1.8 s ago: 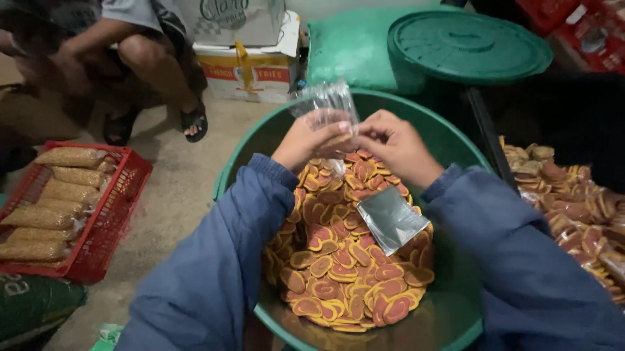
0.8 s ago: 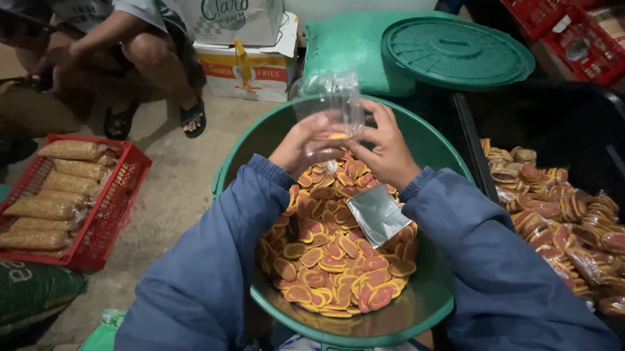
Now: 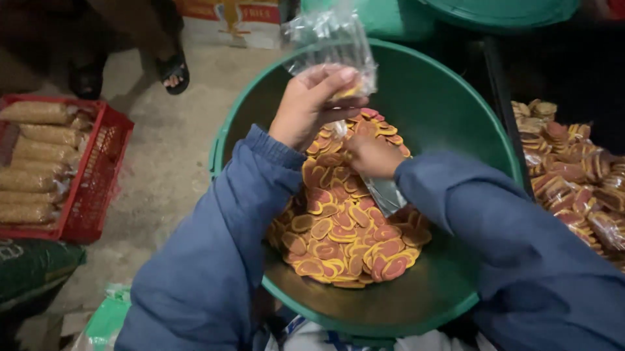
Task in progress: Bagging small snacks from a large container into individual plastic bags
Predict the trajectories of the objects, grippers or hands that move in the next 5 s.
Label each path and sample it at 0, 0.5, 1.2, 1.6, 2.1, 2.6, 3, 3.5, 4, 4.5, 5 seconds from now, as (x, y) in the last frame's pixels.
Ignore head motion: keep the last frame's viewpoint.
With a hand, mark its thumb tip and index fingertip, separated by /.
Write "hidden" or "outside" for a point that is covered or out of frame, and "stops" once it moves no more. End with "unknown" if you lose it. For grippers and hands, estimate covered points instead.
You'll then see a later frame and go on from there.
clear plastic bag: (332, 57) (327, 55) (333, 56) (331, 57) (347, 75) (345, 71) (346, 69) (341, 66) (342, 64) (356, 81) (390, 92)
red and yellow oval snack: (346, 93) (342, 93) (346, 96) (344, 98) (353, 114) (351, 113) (347, 114) (345, 108) (349, 109) hidden hidden
red and yellow oval snack: hidden hidden (393, 61) (384, 64) (354, 101) (351, 101) (351, 101) (345, 97) (351, 99) hidden hidden
red and yellow oval snack: hidden hidden hidden hidden hidden hidden hidden hidden (389, 79) (349, 99) (381, 118)
left hand: (351, 76)/(351, 74) (345, 75)/(351, 73) (353, 77)/(354, 74) (351, 79)/(355, 75) (362, 87)/(366, 85) (361, 88)/(358, 85) (359, 88)/(359, 86) (360, 82)/(354, 73) (365, 80)/(359, 72) (372, 100)/(369, 85) (386, 109)/(392, 102)
right hand: (347, 160)/(341, 154) (311, 172)/(307, 170) (419, 52)/(418, 46) (413, 64)/(408, 59) (372, 103)/(369, 90) (390, 79)/(386, 71) (320, 163)/(324, 166) (351, 114)/(347, 105) (412, 77)/(408, 57) (370, 115)/(371, 96) (391, 99)/(391, 54)

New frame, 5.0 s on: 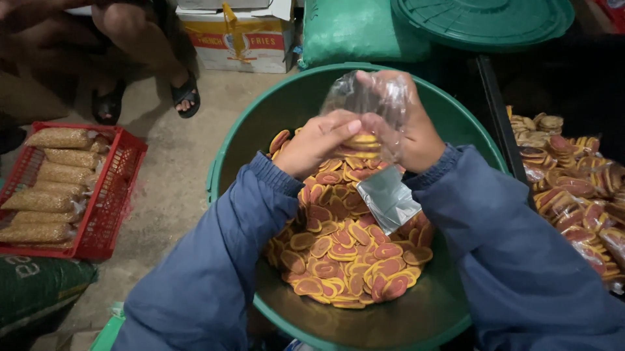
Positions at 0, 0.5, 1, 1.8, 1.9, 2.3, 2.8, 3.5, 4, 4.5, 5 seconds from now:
clear plastic bag: (365, 112) (368, 121) (362, 112) (366, 127) (369, 122) (370, 128) (368, 106) (360, 100) (342, 89) (352, 99) (362, 113)
red and yellow oval snack: (359, 137) (353, 139) (347, 141) (344, 141) (345, 138) (343, 137) (331, 122) (330, 118) (326, 111) hidden hidden
red and yellow oval snack: hidden hidden hidden hidden hidden hidden hidden hidden (395, 81) (342, 106) (341, 119)
left hand: (361, 128)/(370, 121) (366, 146)/(373, 128) (356, 131)/(361, 124) (365, 155)/(363, 133) (365, 150)/(362, 138) (361, 147)/(370, 133) (350, 129)/(353, 119) (347, 119)/(347, 105) (337, 108)/(340, 100) (346, 120)/(359, 105) (354, 134)/(361, 117)
right hand: (365, 119)/(363, 78) (354, 135)/(358, 90) (363, 117)/(370, 80) (356, 127)/(341, 101) (353, 127)/(352, 83) (353, 132)/(353, 92) (391, 92)/(391, 91) (311, 189)/(310, 185) (407, 73)/(410, 72) (367, 117)/(366, 99) (376, 105)/(380, 80)

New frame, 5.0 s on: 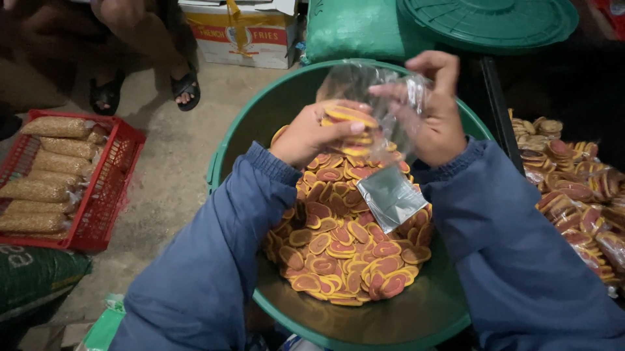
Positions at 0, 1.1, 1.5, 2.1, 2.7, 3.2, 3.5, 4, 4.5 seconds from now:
clear plastic bag: (371, 109) (396, 128) (372, 101) (367, 101) (368, 102) (352, 90) (331, 76) (361, 103) (377, 133)
red and yellow oval snack: (350, 115) (361, 134) (341, 114) (333, 112) (334, 113) (324, 102) (309, 93) hidden hidden
red and yellow oval snack: hidden hidden hidden hidden hidden hidden (398, 70) (341, 107) (351, 131)
left hand: (362, 130)/(369, 113) (380, 145)/(377, 133) (362, 123)/(363, 102) (354, 112)/(354, 97) (355, 116)/(355, 98) (348, 106)/(345, 88) (324, 90)/(328, 86) (357, 123)/(360, 105) (371, 152)/(372, 127)
right hand: (386, 102)/(392, 76) (378, 117)/(376, 105) (389, 105)/(383, 101) (340, 242)/(333, 237) (341, 238)/(337, 235) (357, 144)/(354, 122) (414, 73)/(420, 67) (372, 116)/(373, 101) (367, 122)/(359, 94)

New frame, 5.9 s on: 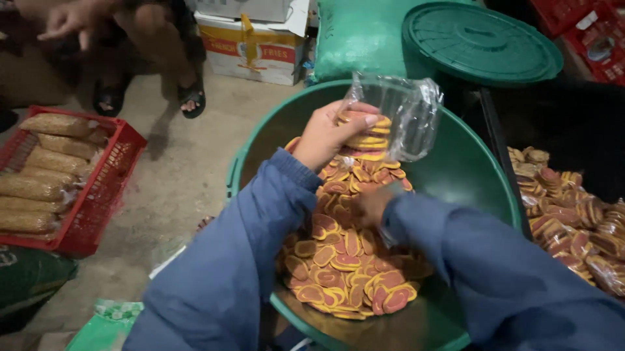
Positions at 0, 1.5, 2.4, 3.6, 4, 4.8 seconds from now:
clear plastic bag: (391, 117) (380, 115) (390, 134) (401, 141) (391, 131) (377, 126)
red and yellow oval snack: hidden (396, 110) (377, 123) (379, 133) (370, 124) (351, 118)
left hand: (379, 121)/(379, 109) (374, 118)/(371, 106) (390, 139)/(389, 122) (397, 142)/(395, 130) (387, 126)/(383, 115) (370, 121)/(367, 110)
right hand: (357, 218)/(349, 208) (420, 107)/(417, 98) (397, 129)/(398, 119) (401, 137)/(393, 107) (410, 124)/(404, 118) (351, 284)/(327, 256)

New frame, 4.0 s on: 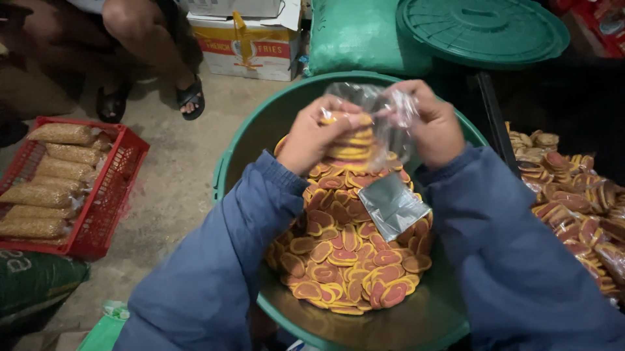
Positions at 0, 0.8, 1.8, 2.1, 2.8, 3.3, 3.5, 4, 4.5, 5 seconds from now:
clear plastic bag: (369, 125) (354, 121) (340, 107) (348, 111) (354, 123) (360, 137) (365, 149) (373, 148) (366, 138) (359, 131)
red and yellow oval snack: (346, 119) (327, 114) (318, 102) (330, 103) hidden hidden hidden hidden hidden hidden
red and yellow oval snack: hidden hidden (391, 92) (393, 94) (363, 109) (345, 116) (349, 130) (351, 130) (343, 121) (338, 116)
left hand: (362, 120)/(359, 110) (346, 116)/(343, 104) (338, 102)/(333, 92) (337, 100)/(335, 96) (349, 114)/(351, 106) (355, 130)/(357, 112) (366, 147)/(367, 123) (367, 142)/(372, 129) (363, 130)/(365, 117) (354, 120)/(355, 107)
right hand: (389, 117)/(383, 111) (348, 280)/(324, 252) (401, 102)/(407, 82) (405, 99)/(411, 83) (383, 116)/(390, 104) (372, 128)/(368, 119) (375, 131)/(361, 119) (371, 133)/(380, 99) (374, 125)/(373, 108) (368, 132)/(367, 118)

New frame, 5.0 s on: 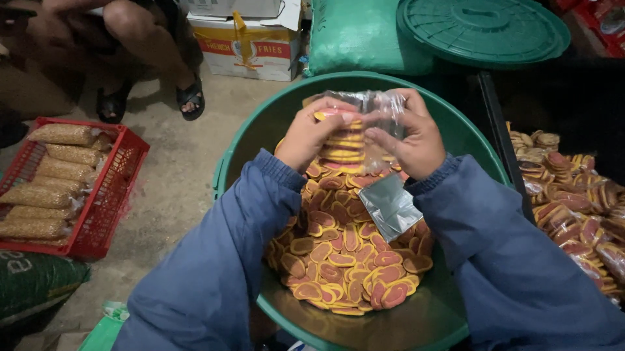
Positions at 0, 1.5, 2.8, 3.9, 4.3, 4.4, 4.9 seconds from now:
clear plastic bag: (359, 132) (340, 107) (345, 116) (336, 103) (336, 105) stops
red and yellow oval snack: (338, 116) (312, 99) (322, 104) (310, 95) stops
left hand: (354, 120)/(355, 107) (330, 97)/(329, 88) (340, 104)/(339, 94) (322, 91)/(322, 84) (323, 93)/(323, 89) (322, 93)/(322, 92) (332, 96)/(330, 88)
right hand: (368, 133)/(367, 118) (390, 120)/(375, 124) (367, 137)/(357, 106) (349, 197)/(342, 194) (343, 272)/(340, 255) (343, 276)/(337, 253) (323, 240)/(321, 235)

